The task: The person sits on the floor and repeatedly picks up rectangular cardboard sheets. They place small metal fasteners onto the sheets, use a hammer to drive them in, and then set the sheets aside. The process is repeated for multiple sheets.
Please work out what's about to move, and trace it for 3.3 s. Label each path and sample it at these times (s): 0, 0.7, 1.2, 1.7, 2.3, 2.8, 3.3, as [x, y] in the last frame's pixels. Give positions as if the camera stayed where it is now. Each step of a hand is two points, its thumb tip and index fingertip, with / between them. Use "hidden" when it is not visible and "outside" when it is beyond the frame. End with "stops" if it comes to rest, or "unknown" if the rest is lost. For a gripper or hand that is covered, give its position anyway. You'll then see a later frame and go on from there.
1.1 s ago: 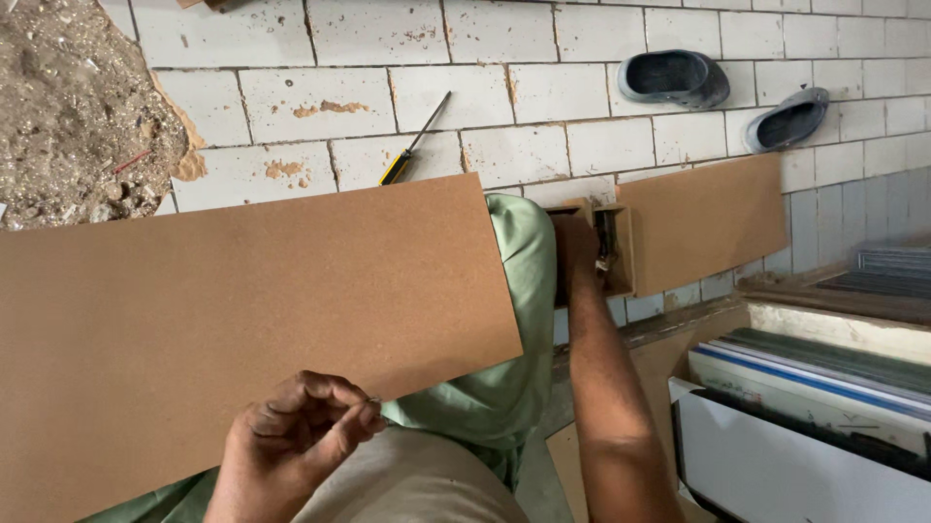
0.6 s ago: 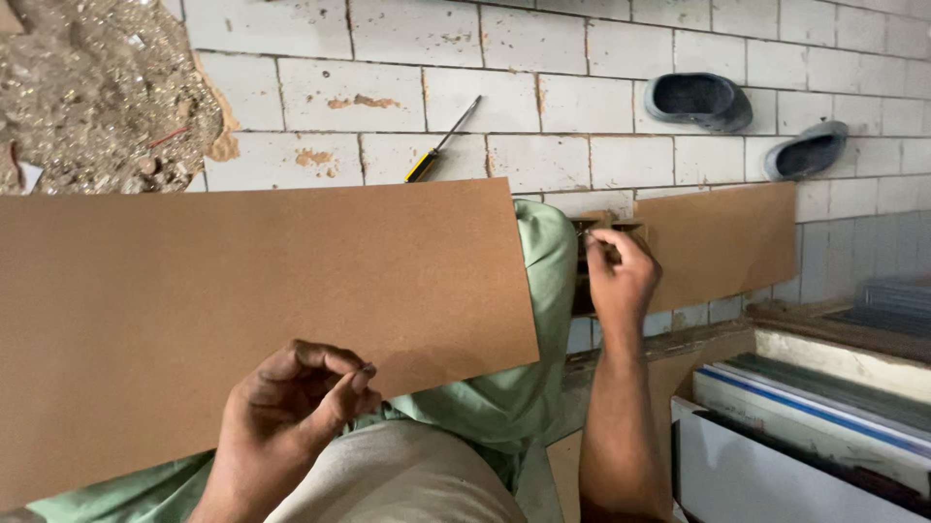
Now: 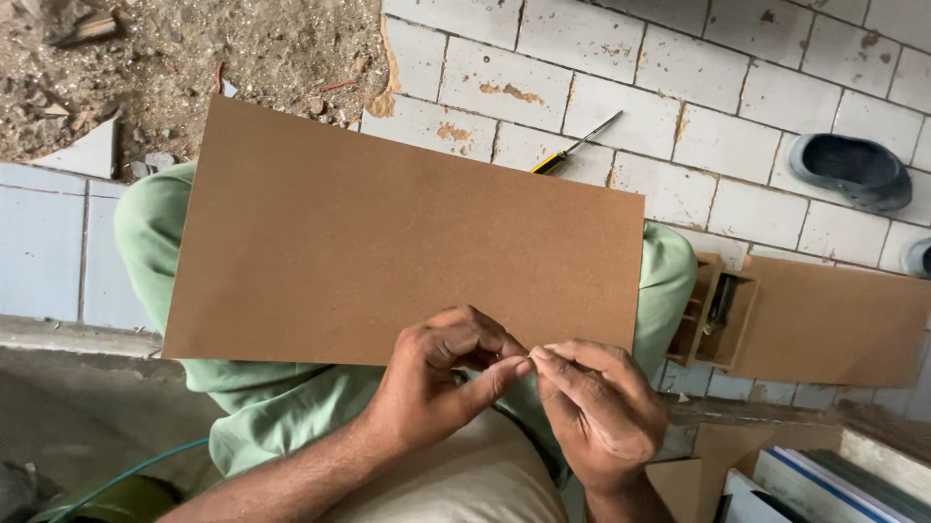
small metal hanger clip: [525, 359] [473, 352] [479, 361] [480, 369] [485, 333] [426, 335] [426, 334]
small metal rivet pin: [651, 306] [512, 366] [487, 372] [486, 375] [487, 326] hidden hidden
brown cardboard sheet: [407, 254] [407, 254] [407, 254] [407, 254] [407, 254] [397, 250] [388, 257]
left hand: [523, 372]/[521, 359] [462, 366]/[467, 335] [467, 380]/[465, 364] [465, 387]/[460, 372] [422, 414]/[407, 429] [384, 360]/[389, 380] [384, 368]/[389, 368]
right hand: [543, 363]/[542, 346] [522, 373]/[530, 361] [494, 377]/[504, 365] [493, 384]/[501, 369] [494, 333]/[493, 330] [433, 326]/[437, 328] [431, 335]/[433, 319]

